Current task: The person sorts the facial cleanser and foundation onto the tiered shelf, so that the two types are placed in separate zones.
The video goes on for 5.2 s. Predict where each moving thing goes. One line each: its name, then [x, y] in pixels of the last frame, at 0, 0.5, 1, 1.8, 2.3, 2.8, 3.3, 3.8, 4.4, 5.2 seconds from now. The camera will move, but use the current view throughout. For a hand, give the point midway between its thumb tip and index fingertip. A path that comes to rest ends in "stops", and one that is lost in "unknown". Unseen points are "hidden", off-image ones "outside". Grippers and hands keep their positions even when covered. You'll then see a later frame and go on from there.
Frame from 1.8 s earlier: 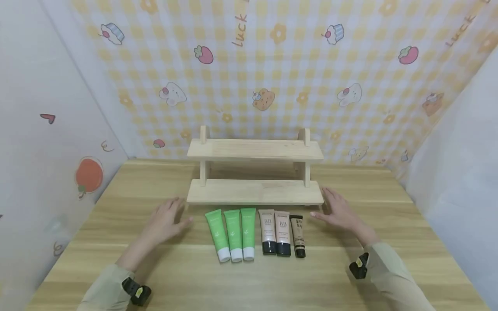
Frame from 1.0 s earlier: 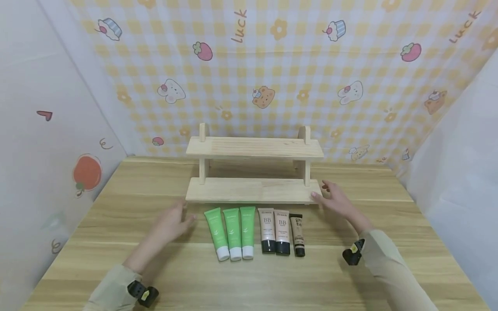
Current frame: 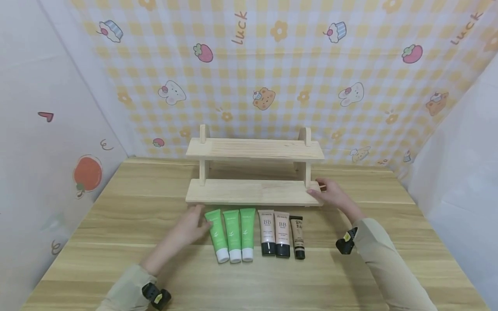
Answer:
green facial cleanser tube: [217, 235] [217, 235] [218, 235] [219, 235] [219, 235] [218, 233] [217, 226] [221, 221] [229, 213] [234, 202]
left hand: [202, 216] [207, 216] [209, 220] [217, 232] [216, 233] [213, 234] [211, 223] [215, 219] [224, 209] [229, 199]

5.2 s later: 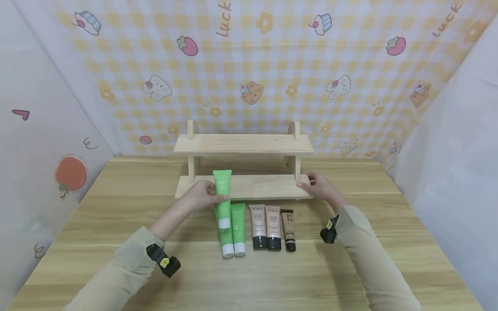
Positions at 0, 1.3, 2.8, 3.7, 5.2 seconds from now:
green facial cleanser tube: [223, 199] [233, 184] [235, 167] [244, 154] [260, 136]
left hand: [218, 196] [229, 180] [231, 165] [240, 152] [257, 134]

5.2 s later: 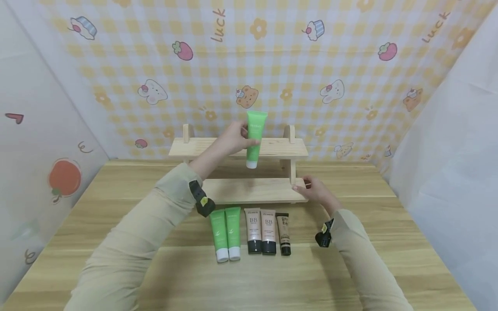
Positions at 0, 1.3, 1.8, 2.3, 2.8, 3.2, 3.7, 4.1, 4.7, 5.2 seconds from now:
green facial cleanser tube: [254, 139] [269, 127] [277, 125] [281, 126] stops
left hand: [252, 137] [266, 123] [273, 122] [277, 123] [278, 125] [276, 130] [272, 133] [270, 136] [267, 141] [263, 144]

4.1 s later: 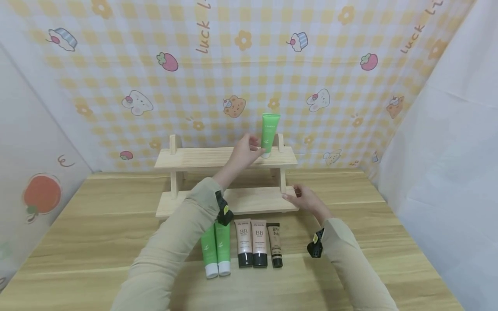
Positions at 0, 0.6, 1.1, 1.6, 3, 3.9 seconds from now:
left hand: [258, 144] [255, 149] [251, 152] [247, 156] [234, 168] [222, 185]

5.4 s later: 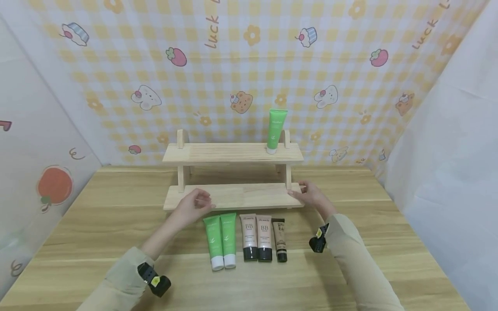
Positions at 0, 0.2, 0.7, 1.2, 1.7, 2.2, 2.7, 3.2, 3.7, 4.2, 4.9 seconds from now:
green facial cleanser tube: [215, 243] [215, 243] [215, 243] [215, 243] [215, 242] [217, 243] [217, 242] [217, 241] [215, 243] [215, 240] [218, 230]
left hand: [207, 202] [205, 206] [203, 214] [200, 221] [205, 228] [208, 230] [216, 238] [213, 240] [211, 242] [209, 237] [212, 226]

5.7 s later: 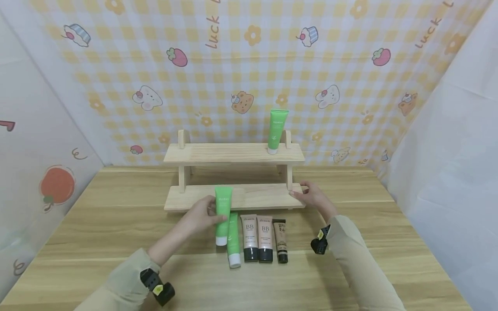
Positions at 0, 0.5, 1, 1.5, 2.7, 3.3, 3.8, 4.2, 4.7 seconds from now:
green facial cleanser tube: [223, 215] [225, 203] [225, 199] [225, 195] [227, 174] [226, 166] [228, 158] [228, 153] [231, 147]
left hand: [218, 211] [220, 199] [220, 195] [220, 193] [222, 170] [220, 163] [223, 154] [224, 149] [226, 144]

